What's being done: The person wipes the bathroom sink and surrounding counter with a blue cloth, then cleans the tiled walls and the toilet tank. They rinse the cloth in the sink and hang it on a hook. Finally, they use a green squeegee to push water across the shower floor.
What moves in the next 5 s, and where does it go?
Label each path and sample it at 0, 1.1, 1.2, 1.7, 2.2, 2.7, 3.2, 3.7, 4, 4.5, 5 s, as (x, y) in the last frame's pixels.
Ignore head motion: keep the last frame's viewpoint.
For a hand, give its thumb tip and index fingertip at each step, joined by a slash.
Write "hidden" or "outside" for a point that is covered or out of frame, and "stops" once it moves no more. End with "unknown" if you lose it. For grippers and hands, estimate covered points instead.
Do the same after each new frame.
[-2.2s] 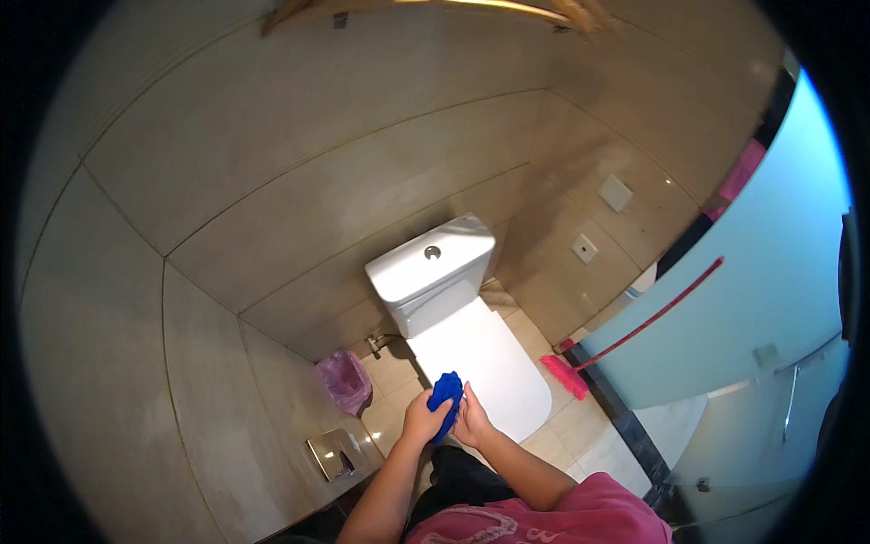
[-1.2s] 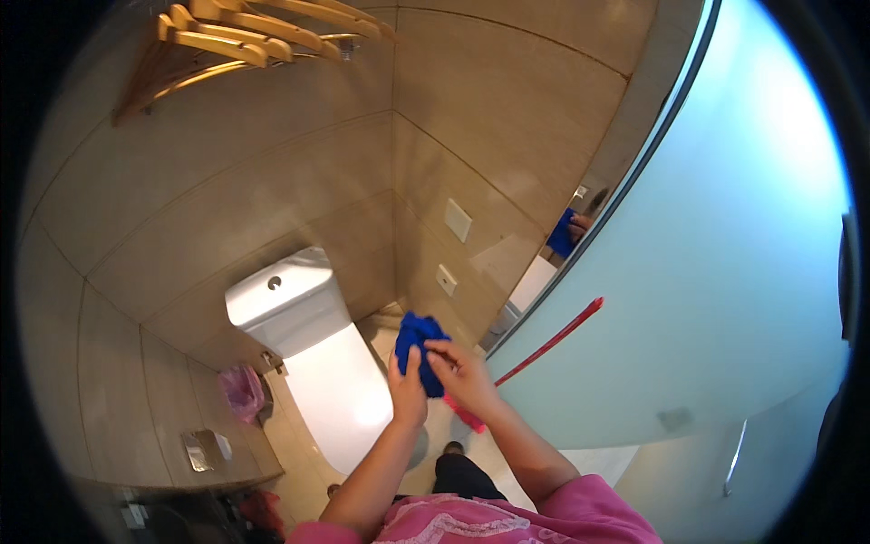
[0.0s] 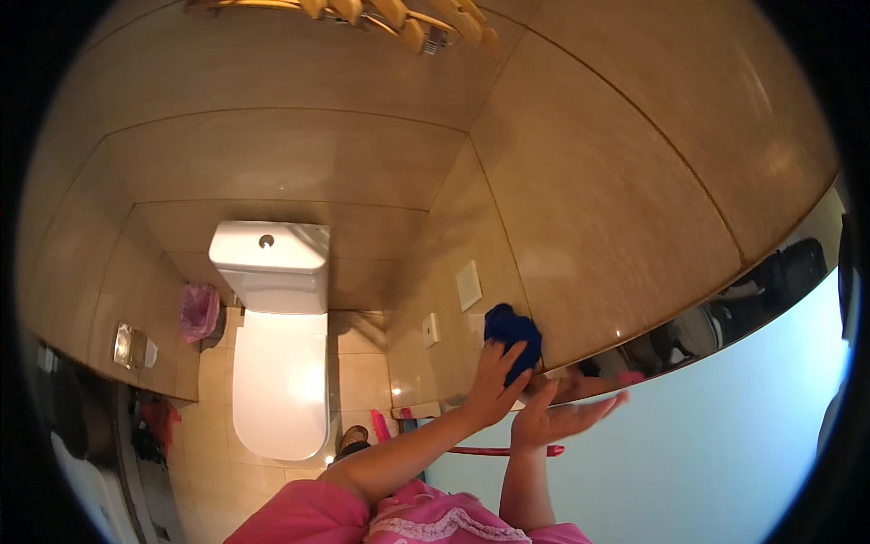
blue cloth: (513, 336) (482, 220) (477, 201) (439, 270) (492, 338) (576, 202) (652, 150) (606, 94) (568, 75) (579, 102) (567, 117)
left hand: (529, 370)/(523, 336) (499, 231)/(484, 209) (495, 215)/(480, 194) (455, 256)/(441, 258) (507, 349)/(497, 325) (596, 256)/(586, 218) (670, 216)/(661, 176) (625, 130)/(606, 105) (590, 97)/(569, 82) (595, 131)/(579, 106) (578, 143)/(565, 123)
right hand: (559, 381)/(619, 399) (484, 377)/(536, 341) (488, 359)/(543, 313) (497, 367)/(515, 329) (557, 406)/(559, 392) (635, 370)/(655, 349) (638, 371)/(658, 352) (660, 345)/(662, 323) (653, 342)/(664, 318) (600, 212)/(641, 189) (594, 172)/(618, 156)

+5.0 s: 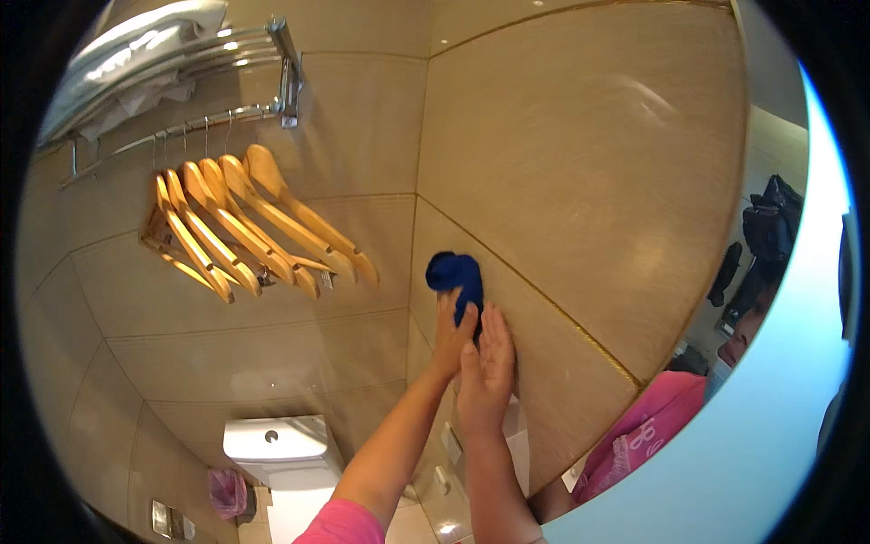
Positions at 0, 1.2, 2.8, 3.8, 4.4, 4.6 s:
blue cloth: (457, 282) (479, 398) outside hidden hidden hidden
left hand: (472, 304)/(461, 284) (488, 454)/(484, 441) outside unknown
right hand: (472, 346)/(497, 312) (507, 507)/(518, 473) unknown

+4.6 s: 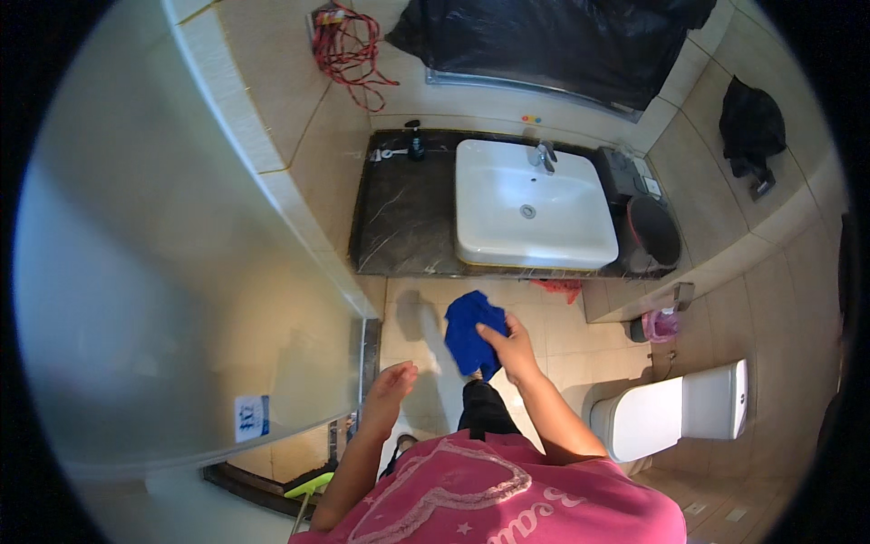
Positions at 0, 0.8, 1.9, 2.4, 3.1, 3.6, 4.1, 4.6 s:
blue cloth: (474, 333) (515, 208) (515, 208) (515, 208) (515, 208) (515, 208) (528, 210) (524, 199)
left hand: (407, 374)/(410, 364) (457, 232)/(462, 237) (528, 187)/(538, 191) (546, 184)/(551, 190) (529, 202)/(539, 205) (531, 186)/(536, 191) (519, 210)/(511, 210) (517, 192)/(525, 200)
right hand: (482, 326)/(486, 313) (545, 177)/(552, 174) (556, 180)/(549, 182) (538, 193)/(536, 201) (533, 182)/(531, 189) (535, 191)/(542, 191) (544, 210)/(548, 200) (520, 195)/(520, 194)

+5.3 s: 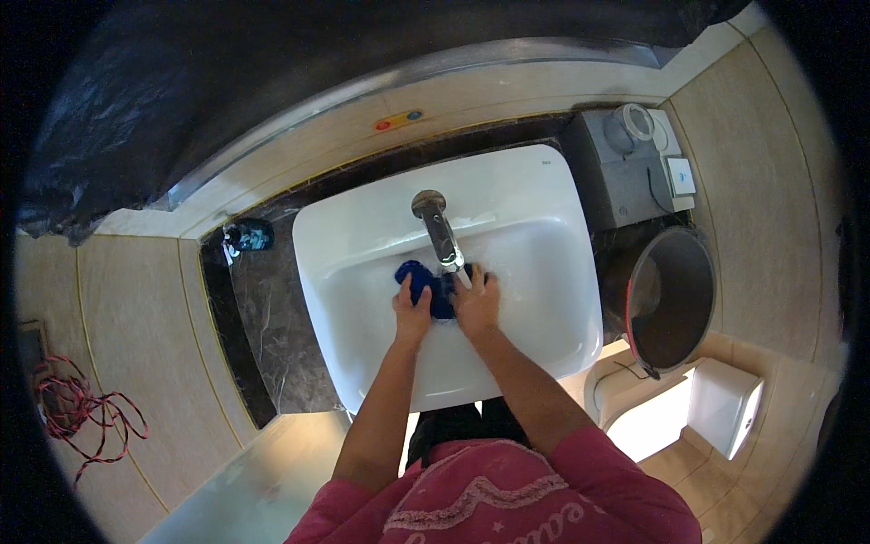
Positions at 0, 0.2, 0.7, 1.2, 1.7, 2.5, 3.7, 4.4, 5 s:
blue cloth: (436, 290) (432, 296) (461, 279) (442, 287) (458, 283) (446, 302) (458, 284) (427, 300) (465, 297)
left hand: (428, 287)/(408, 276) (425, 270)/(446, 283) (434, 278)/(431, 287) (420, 264)/(444, 273) (431, 277)/(420, 276) (435, 274)/(449, 276) (423, 286)/(409, 277) (407, 313)/(396, 301) (449, 307)/(433, 287)
right hand: (454, 290)/(463, 266) (433, 299)/(438, 280) (478, 269)/(489, 246) (419, 314)/(418, 300) (469, 270)/(481, 247) (444, 287)/(456, 284) (484, 279)/(501, 261) (444, 320)/(454, 309) (488, 283)/(493, 260)

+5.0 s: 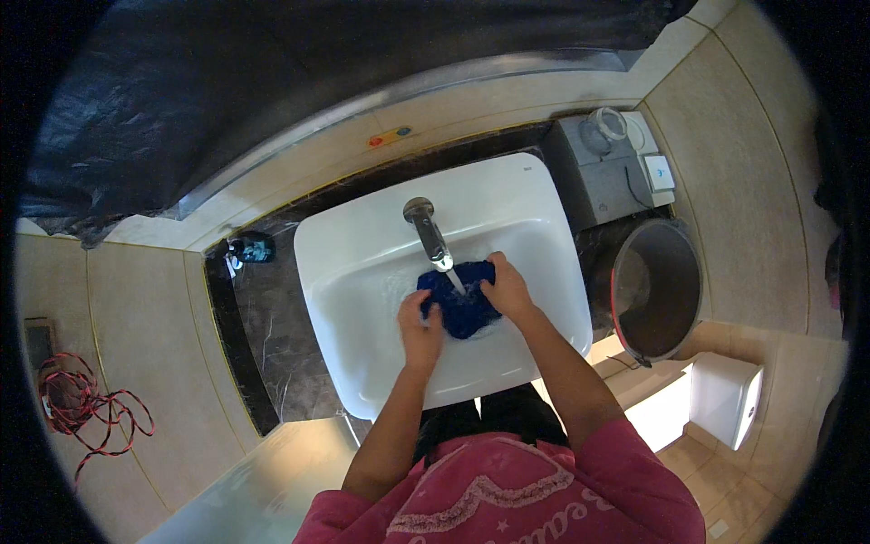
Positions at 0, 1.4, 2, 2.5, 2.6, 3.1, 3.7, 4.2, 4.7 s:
blue cloth: (459, 298) (455, 275) (439, 322) (435, 345) (434, 344) (417, 328) (415, 345) (380, 378) (387, 384)
left hand: (444, 308)/(429, 290) (466, 281)/(453, 264) (440, 338)/(426, 312) (431, 319)/(427, 311) (429, 312)/(429, 305) (409, 291)/(418, 291) (391, 315)/(395, 319) (330, 360)/(335, 359) (336, 369)/(341, 367)
right hand: (481, 285)/(485, 263) (471, 278)/(474, 244) (473, 284)/(464, 290) (442, 335)/(416, 343) (428, 356)/(413, 351) (411, 356)/(419, 335) (414, 359)/(423, 336) (446, 304)/(437, 285) (432, 311)/(433, 285)

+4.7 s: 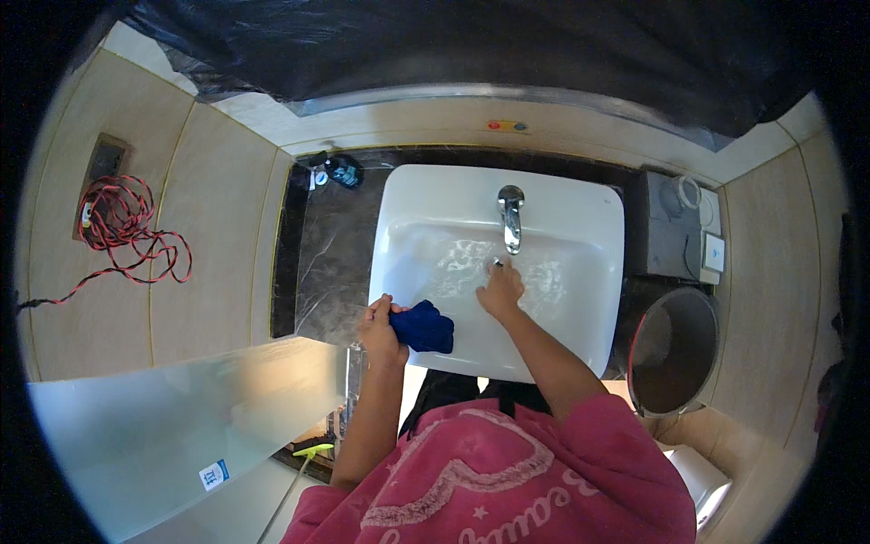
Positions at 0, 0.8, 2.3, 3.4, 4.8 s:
blue cloth: (423, 328) (404, 350) outside outside outside
left hand: (385, 296)/(389, 297) (390, 334)/(390, 330) outside outside outside
right hand: (481, 286)/(491, 266) (420, 340)/(419, 333) outside outside outside

